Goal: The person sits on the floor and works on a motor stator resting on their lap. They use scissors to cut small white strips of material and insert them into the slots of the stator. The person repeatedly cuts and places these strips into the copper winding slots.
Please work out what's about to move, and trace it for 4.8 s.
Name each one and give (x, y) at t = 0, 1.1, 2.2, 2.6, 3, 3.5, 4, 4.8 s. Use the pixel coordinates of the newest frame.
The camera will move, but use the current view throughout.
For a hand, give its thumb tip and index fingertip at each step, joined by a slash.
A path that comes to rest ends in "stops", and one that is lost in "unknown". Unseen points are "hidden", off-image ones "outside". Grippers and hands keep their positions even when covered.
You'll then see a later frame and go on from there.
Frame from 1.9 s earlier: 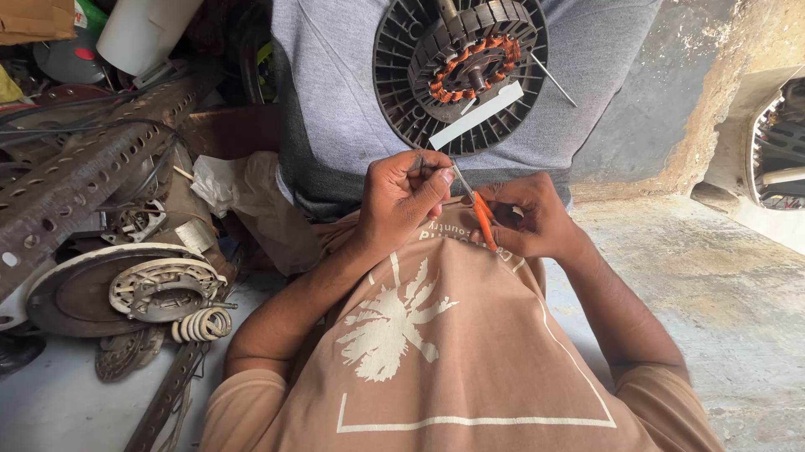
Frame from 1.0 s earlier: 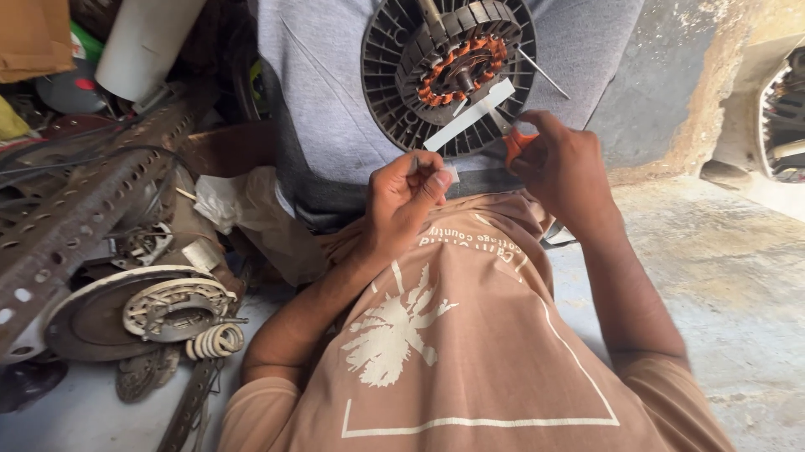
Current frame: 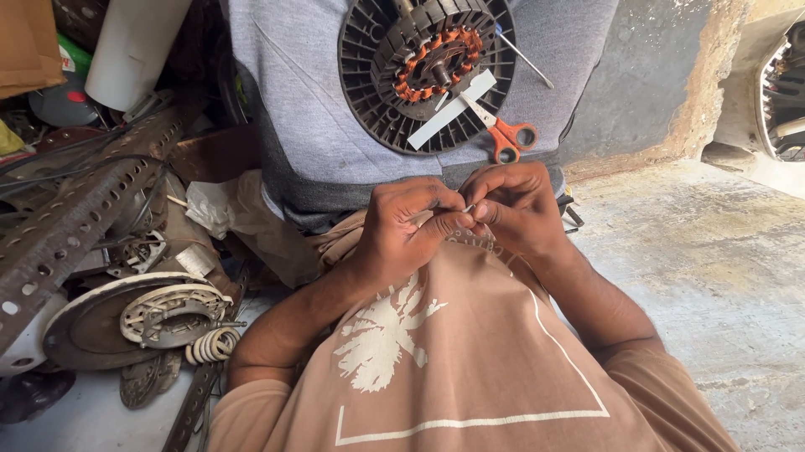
motor stator with copper windings: (434, 53) (434, 53) (434, 53) (434, 53) (434, 53) (426, 67) (425, 67) (427, 74)
small white insulation piece: (469, 208) (459, 190) (463, 183) (457, 143) (459, 86) (443, 46) (437, 64) hidden
left hand: (472, 217)/(463, 209) (456, 187)/(451, 190) (456, 179)/(453, 182) (443, 143)/(441, 135) (421, 77)/(402, 45) (416, 72)/(417, 46) (415, 75)/(416, 49) (422, 90)/(421, 50)
right hand: (480, 210)/(475, 205) (471, 197)/(469, 188) (471, 186)/(471, 179) (457, 154)/(461, 140) (466, 88)/(471, 85) (436, 63)/(448, 47) (444, 88)/(443, 59) (443, 67)/(427, 48)

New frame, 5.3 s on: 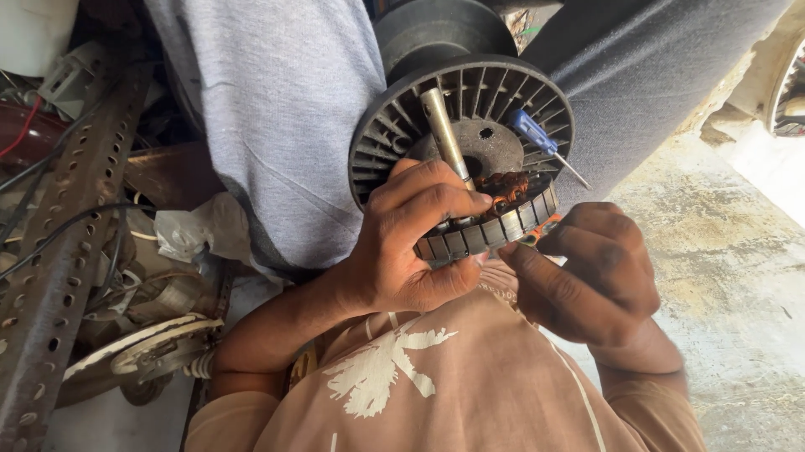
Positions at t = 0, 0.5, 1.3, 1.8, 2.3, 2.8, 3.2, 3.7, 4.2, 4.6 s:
orange-handled scissors: (538, 231) (538, 231) (538, 231) (538, 231) (538, 231) (538, 231) (539, 240) (522, 242) (545, 239) (535, 242)
motor stator with copper windings: (484, 221) (484, 213) (477, 203) (475, 200) (478, 208) (480, 240) (504, 241) (497, 310) (477, 259) (477, 259)
long white insulation strip: (497, 206) (497, 206) (497, 206) (497, 206) (497, 206) (497, 206) (497, 206) (497, 206) (485, 215) (487, 169)
left hand: (476, 256)/(479, 208) (491, 254)/(473, 198) (476, 229)/(463, 224) (475, 248)/(475, 212) (482, 251)/(475, 193) (459, 303)/(448, 220) (491, 284)/(473, 295) (506, 350)/(456, 350) (465, 302)/(458, 297) (483, 236)/(486, 214)
right hand: (502, 265)/(512, 245) (505, 247)/(529, 237) (489, 247)/(540, 232) (501, 250)/(536, 240) (481, 234)/(500, 244) (540, 268)/(576, 261) (539, 262)/(550, 254) (521, 280)/(541, 264) (547, 272)/(559, 253) (549, 285)/(548, 255)

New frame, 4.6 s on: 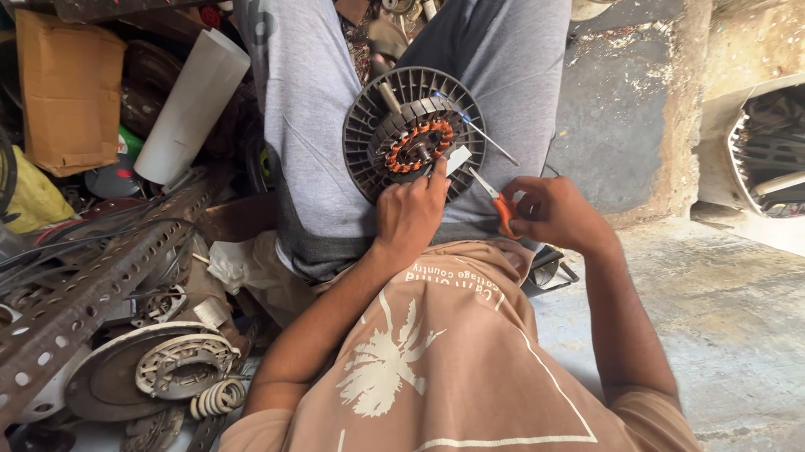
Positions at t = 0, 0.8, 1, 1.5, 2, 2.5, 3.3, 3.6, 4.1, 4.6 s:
orange-handled scissors: (498, 203) (504, 213) (498, 217) (495, 219) (506, 194) (527, 166) (538, 162) (446, 236) (443, 221) (454, 232)
long white insulation strip: (453, 163) (450, 171) (452, 175) (462, 173) (436, 214) (454, 206) (441, 173) (434, 158) (439, 147) (457, 171)
left hand: (448, 186)/(443, 160) (437, 191)/(431, 168) (439, 190)/(431, 170) (430, 195)/(437, 173) (424, 224)/(418, 221) (442, 231)/(439, 225) (394, 194)/(406, 209) (389, 186)/(402, 199) (406, 197)/(417, 209) (410, 205)/(409, 228)
right hand: (515, 230)/(504, 199) (515, 238)/(504, 210) (512, 240)/(501, 214) (508, 239)/(502, 217) (484, 222)/(496, 185) (489, 180)/(514, 160) (505, 183)/(525, 159) (448, 263)/(437, 233) (449, 249)/(434, 220) (459, 262)/(439, 234)

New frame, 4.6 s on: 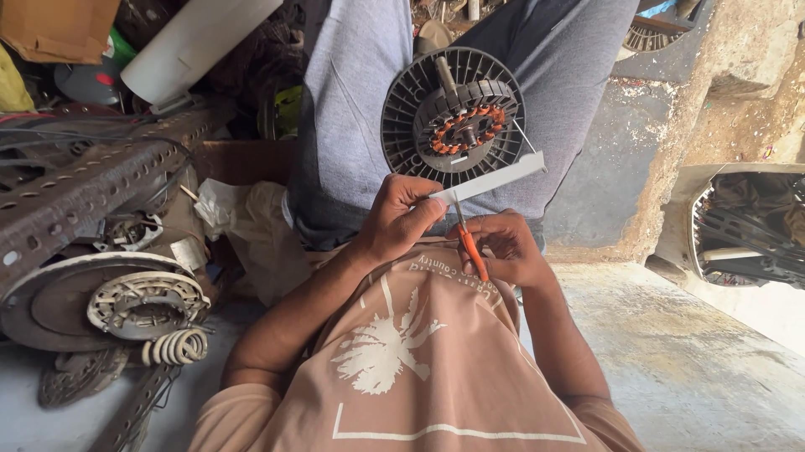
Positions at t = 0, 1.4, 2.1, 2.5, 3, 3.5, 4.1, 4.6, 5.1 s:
long white insulation strip: (488, 181) (472, 155) (479, 186) (485, 163) (474, 156) (479, 186) (478, 184) (476, 183) (481, 165)
left hand: (440, 204)/(431, 226) (446, 214)/(427, 228) (437, 222)/(406, 235) (450, 209)/(423, 223) (447, 211)/(446, 226) (437, 215)/(449, 235) (437, 214)/(449, 232) (437, 214)/(445, 234) (432, 210)/(435, 227)
right hand: (467, 271)/(452, 239) (474, 272)/(460, 241) (480, 275)/(462, 250) (475, 271)/(463, 244) (474, 267)/(464, 238) (486, 271)/(463, 244) (476, 272)/(462, 242) (477, 269)/(463, 246) (468, 275)/(465, 252)

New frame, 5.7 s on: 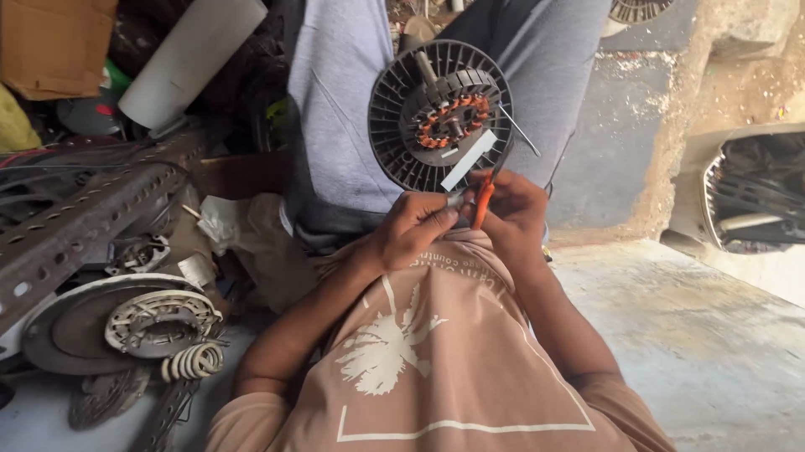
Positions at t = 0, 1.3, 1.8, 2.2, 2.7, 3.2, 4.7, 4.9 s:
orange-handled scissors: (484, 197) (462, 232) (467, 232) (464, 232) (465, 234) (464, 231) (471, 189) (471, 189)
small white insulation piece: (454, 201) (447, 186) (449, 188) (446, 187) (446, 188) (446, 192) (484, 233) (486, 233)
left hand: (453, 214)/(443, 230) (445, 186)/(448, 195) (447, 188)/(452, 191) (443, 185)/(448, 191) (445, 186)/(450, 191) (443, 190)/(446, 195) (484, 232)/(477, 224) (486, 235)/(477, 227)
right hand: (468, 209)/(475, 179) (460, 254)/(448, 229) (463, 259)/(456, 236) (458, 262)/(449, 228) (460, 260)/(449, 229) (450, 252)/(453, 236) (495, 240)/(488, 231) (491, 237)/(487, 231)

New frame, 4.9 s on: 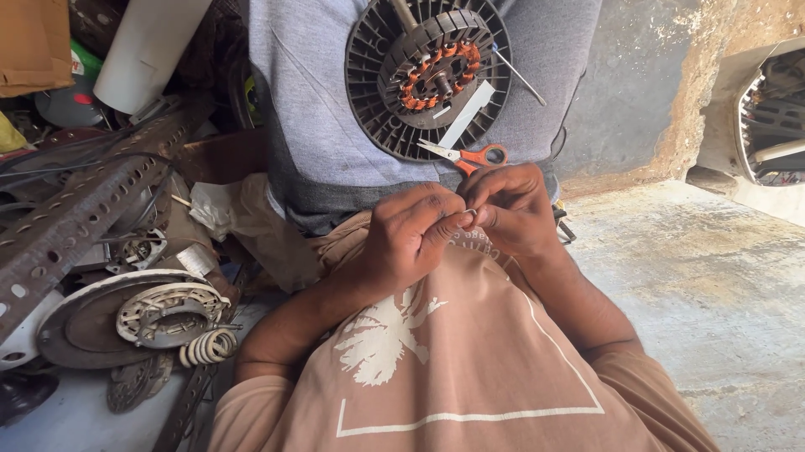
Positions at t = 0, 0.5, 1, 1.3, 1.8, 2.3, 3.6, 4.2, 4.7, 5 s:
motor stator with copper windings: (436, 65) (436, 65) (436, 65) (436, 65) (436, 65) (436, 65) (432, 104) stops
small white insulation piece: (472, 212) (464, 209) (470, 205) (474, 200) (472, 203) (470, 194) (427, 70) hidden hidden hidden
left hand: (471, 216)/(460, 208) (461, 202)/(456, 202) (469, 204)/(459, 201) (469, 199)/(468, 206) (468, 203)/(462, 203) (469, 199)/(466, 197) (409, 82)/(409, 61) (411, 93)/(405, 62) (414, 92)/(408, 57) (415, 90)/(409, 63)
right hand: (478, 216)/(475, 209) (462, 225)/(466, 207) (478, 205)/(485, 183) (489, 202)/(483, 191) (475, 212)/(475, 200) (470, 193)/(472, 189) (428, 77)/(433, 66) (435, 80)/(426, 68) (432, 77)/(425, 64) (429, 83)/(423, 65)

